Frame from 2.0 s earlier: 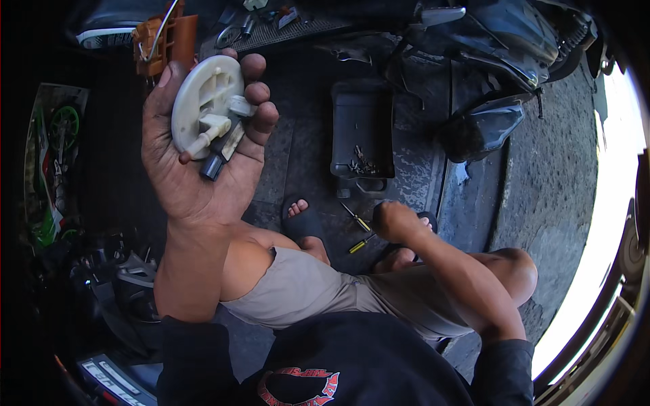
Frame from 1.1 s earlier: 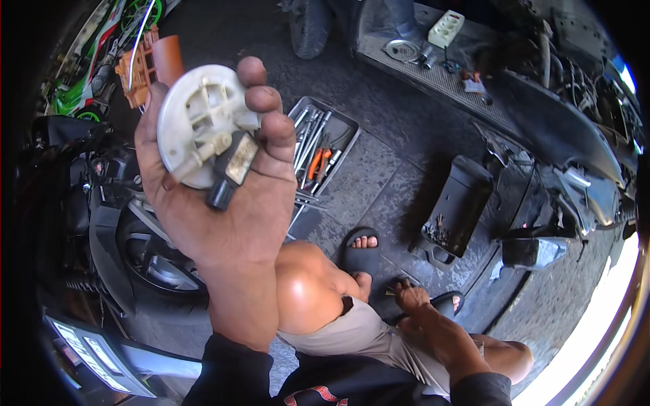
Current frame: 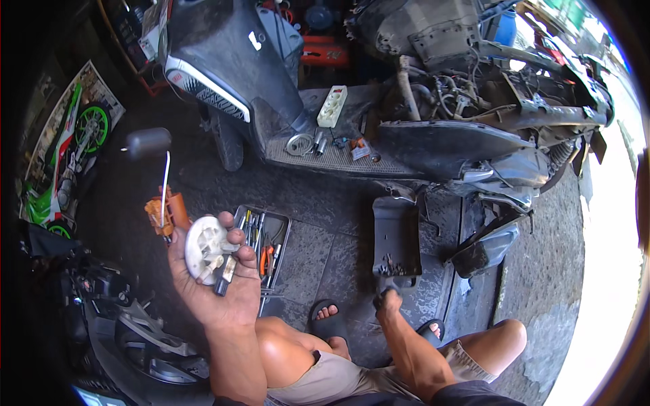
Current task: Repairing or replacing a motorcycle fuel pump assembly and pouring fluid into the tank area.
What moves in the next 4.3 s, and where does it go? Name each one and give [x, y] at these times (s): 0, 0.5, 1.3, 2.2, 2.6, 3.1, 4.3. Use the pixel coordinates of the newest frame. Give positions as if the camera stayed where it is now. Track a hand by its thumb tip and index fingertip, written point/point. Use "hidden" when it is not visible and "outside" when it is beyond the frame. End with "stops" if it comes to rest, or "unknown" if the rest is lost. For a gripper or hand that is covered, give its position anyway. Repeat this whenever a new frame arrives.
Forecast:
orange and white fuel pump assembly with float: [195, 241] [236, 161] [308, 35] [299, 125] [296, 135] [334, 133] [346, 123]
fuel strainer with orange fitting: [360, 149] [360, 149] [360, 149] [360, 149] [360, 147] [421, 148] hidden
black plastic parts tray with bolts: [396, 242] [399, 226] stops
left hand: [174, 234]/[209, 218] [216, 131]/[255, 132] [299, 20]/[319, 22] [276, 114]/[310, 106] [278, 133]/[304, 125] [313, 130]/[350, 119] [329, 117]/[365, 113]
right hand: [388, 288]/[387, 287] [289, 361]/[291, 358] [357, 235]/[349, 243] [379, 169]/[385, 180] [367, 155]/[375, 165] [429, 167]/[420, 175] [515, 171]/[459, 156]

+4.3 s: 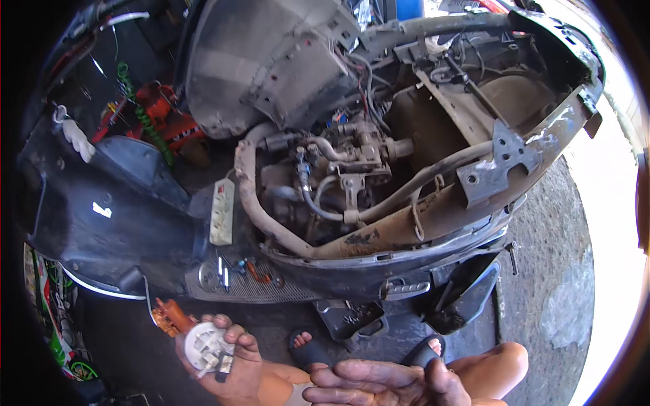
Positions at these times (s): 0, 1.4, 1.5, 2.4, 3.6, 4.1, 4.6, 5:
orange and white fuel pump assembly with float: [196, 338] [198, 322] [197, 322] [191, 327] [180, 330] [168, 343] [167, 346] [179, 338]
fuel strainer with orange fitting: hidden hidden hidden hidden [291, 296] [253, 282] stops
left hand: [181, 331]/[208, 314] [204, 345]/[207, 302] [203, 347]/[207, 301] [176, 328]/[203, 306] [167, 333]/[186, 310] [159, 347]/[169, 323] [157, 348]/[167, 327] [159, 344]/[169, 318]
right hand: [443, 352]/[333, 362] [432, 315]/[343, 332] [437, 315]/[344, 334] [430, 395]/[361, 377] [290, 300]/[292, 282] [273, 282]/[267, 264] [259, 403]/[251, 378] outside

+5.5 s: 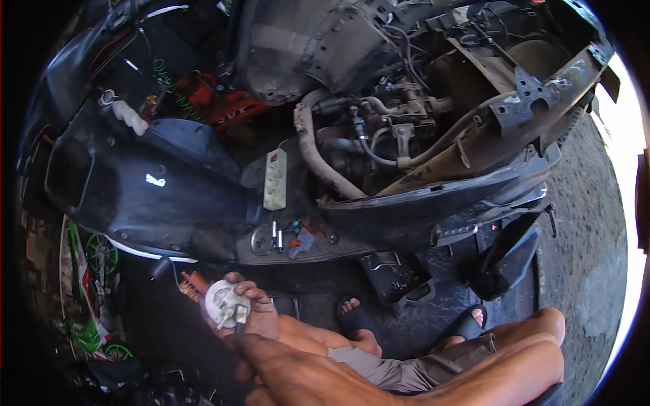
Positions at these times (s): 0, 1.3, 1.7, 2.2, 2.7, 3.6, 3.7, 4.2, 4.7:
orange and white fuel pump assembly with float: [215, 299] [296, 205] [300, 202] [284, 205] [275, 144] outside outside outside outside
left hand: [200, 300]/[221, 276] [303, 210]/[314, 198] [313, 201]/[317, 180] [264, 201]/[307, 185] [248, 144]/[304, 127] outside outside outside outside
right hand: [259, 397]/[250, 370] [419, 303]/[426, 285] [418, 309]/[423, 286] [418, 306]/[422, 283] [488, 227]/[483, 207] [459, 17]/[460, 17] [458, 14]/[459, 16] [459, 5]/[462, 17] [461, 0]/[465, 16]

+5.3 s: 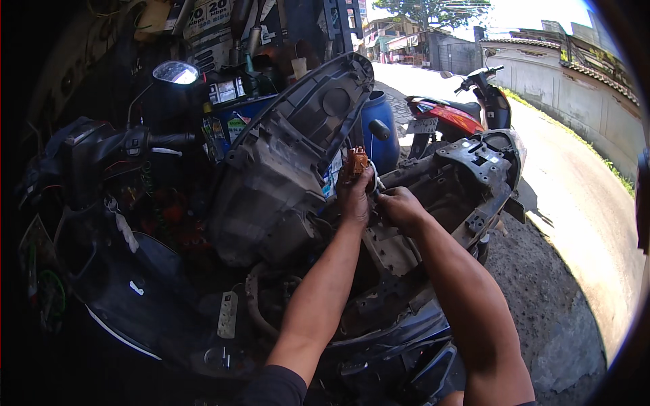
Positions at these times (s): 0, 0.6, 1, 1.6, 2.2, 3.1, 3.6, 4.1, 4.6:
orange and white fuel pump assembly with float: [362, 166] [355, 168] [360, 170] [365, 180] [357, 186] [351, 191] [363, 181] [392, 179] [382, 176]
left hand: [366, 169]/[358, 155] [364, 169]/[361, 161] [365, 170]/[364, 162] [371, 185]/[373, 180] [354, 182]/[367, 184] [351, 185]/[369, 187] [374, 184]/[369, 176] [319, 224]/[316, 222] [110, 195]/[106, 196]
right hand: [378, 195]/[379, 208] [378, 198]/[378, 203] [378, 195]/[379, 197] [369, 225]/[379, 187] [373, 223]/[378, 197] [373, 218]/[379, 200] [364, 211]/[382, 189] [380, 196]/[388, 184] [373, 199]/[390, 183]

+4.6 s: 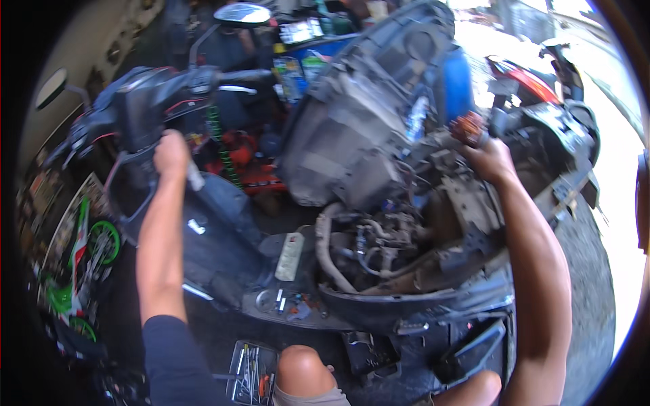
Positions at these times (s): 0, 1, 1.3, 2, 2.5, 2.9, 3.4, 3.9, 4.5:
orange and white fuel pump assembly with float: [470, 130] [468, 140] [464, 141] [458, 139] stops

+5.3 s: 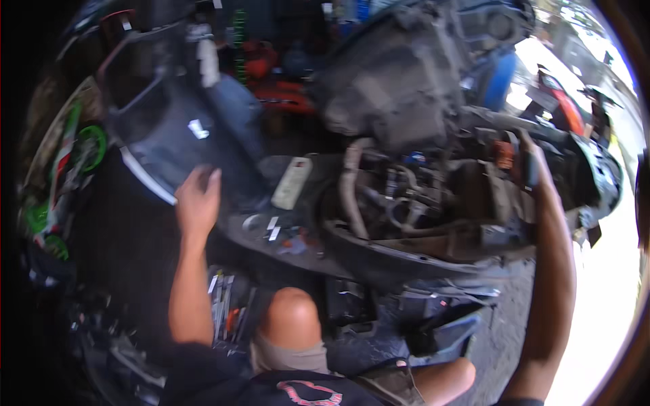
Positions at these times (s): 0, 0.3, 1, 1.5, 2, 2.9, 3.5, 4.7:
orange and white fuel pump assembly with float: [509, 155] [484, 163] [512, 145] [495, 146] [484, 139] [475, 134] stops
left hand: [214, 172]/[209, 169] [241, 278]/[240, 280] [257, 309]/[253, 309] [280, 238]/[281, 236] [510, 125]/[498, 125] [490, 114]/[497, 130] [483, 119]/[488, 134] [490, 117]/[491, 132]
right hand: [514, 129]/[503, 136] [482, 161]/[493, 146] [504, 164]/[503, 155] [493, 151]/[503, 130] [488, 144]/[515, 114] [499, 137]/[500, 136] [496, 146]/[495, 143] [498, 152]/[500, 144]

